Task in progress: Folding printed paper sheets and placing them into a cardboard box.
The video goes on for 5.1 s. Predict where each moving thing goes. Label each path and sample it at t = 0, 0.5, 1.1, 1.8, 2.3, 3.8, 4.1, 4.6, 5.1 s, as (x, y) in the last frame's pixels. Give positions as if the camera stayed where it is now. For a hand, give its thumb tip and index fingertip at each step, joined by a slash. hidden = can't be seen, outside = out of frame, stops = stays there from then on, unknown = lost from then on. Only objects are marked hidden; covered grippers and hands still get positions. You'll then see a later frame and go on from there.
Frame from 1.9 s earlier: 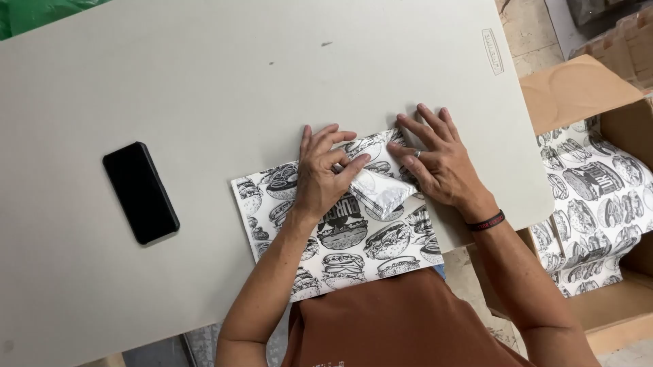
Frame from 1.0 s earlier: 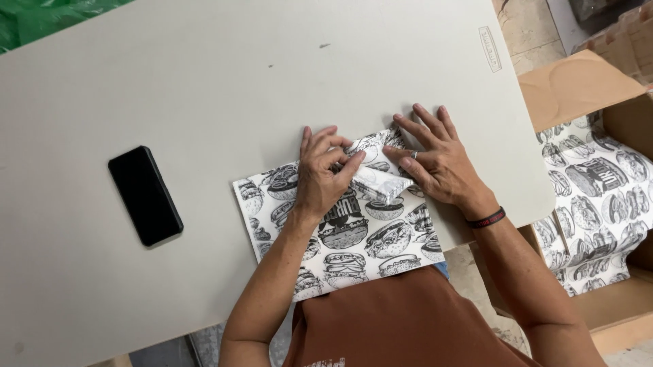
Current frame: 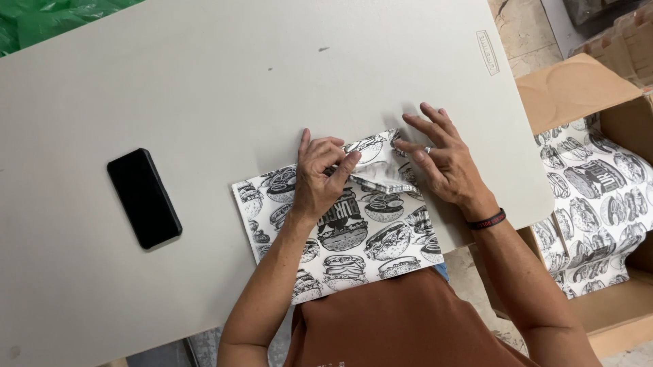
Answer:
left hand: (360, 158)/(348, 171) (364, 160)/(347, 171) (364, 156)/(348, 175) (364, 155)/(348, 174) (364, 158)/(355, 158) (363, 156)/(347, 160) (363, 156)/(346, 175) (365, 161)/(347, 154) (363, 153)/(347, 173)
right hand: (414, 153)/(395, 144) (402, 164)/(385, 151) (400, 161)/(388, 153) (404, 158)/(388, 149) (415, 154)/(393, 144) (413, 155)/(392, 144) (405, 157)/(389, 150) (413, 155)/(394, 143) (401, 161)/(387, 154)

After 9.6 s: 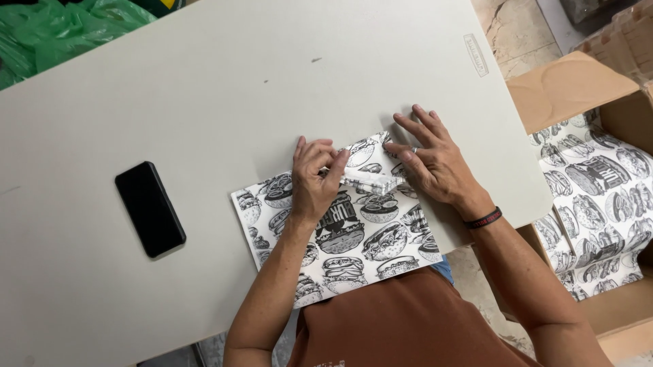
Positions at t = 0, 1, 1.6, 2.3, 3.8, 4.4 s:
left hand: (350, 154)/(340, 173) (349, 154)/(339, 175) (353, 157)/(340, 158) (352, 157)/(343, 164) (357, 158)/(344, 176) (357, 159)/(345, 175)
right hand: (402, 153)/(383, 148) (399, 157)/(381, 147) (406, 146)/(388, 129) (400, 156)/(381, 137) (392, 162)/(373, 147) (392, 157)/(378, 142)

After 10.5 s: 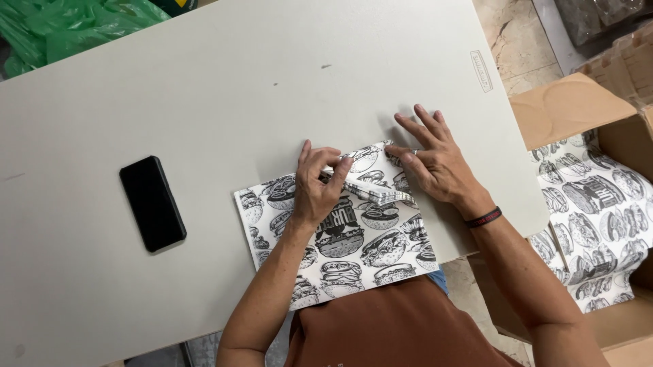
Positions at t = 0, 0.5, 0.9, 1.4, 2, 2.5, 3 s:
left hand: (351, 160)/(343, 172) (353, 160)/(343, 177) (344, 182)/(345, 177) (342, 197)/(346, 192) (340, 197)/(346, 192) (339, 195)/(344, 191) (337, 210)/(342, 206)
right hand: (403, 156)/(384, 151) (418, 164)/(393, 133) (403, 195)/(400, 174) (388, 195)/(383, 180) (382, 182)/(400, 185) (372, 181)/(396, 185) (377, 167)/(380, 170)

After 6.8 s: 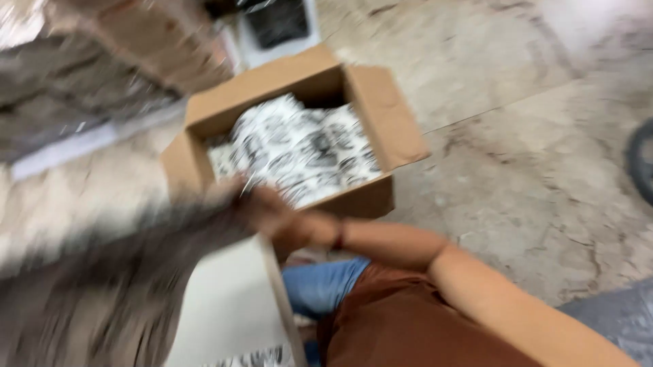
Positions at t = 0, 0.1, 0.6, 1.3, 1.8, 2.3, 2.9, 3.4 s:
bunch of burger-print paper sheets: (92, 301) (155, 179) (304, 138) (307, 145) (278, 168) stops
stack of burger-print paper sheets: (248, 360) (248, 360) (248, 360) (248, 360) (248, 360) outside outside outside
left hand: (128, 340)/(119, 330) (129, 292)/(138, 271) (258, 161)/(261, 166) (272, 168)/(263, 169) (231, 283)/(224, 266) outside outside outside
right hand: (258, 203)/(252, 197) (290, 141)/(288, 126) (367, 110)/(371, 103) (308, 104)/(306, 98) (272, 173)/(262, 163) outside (257, 327)/(275, 322) outside/(253, 350)

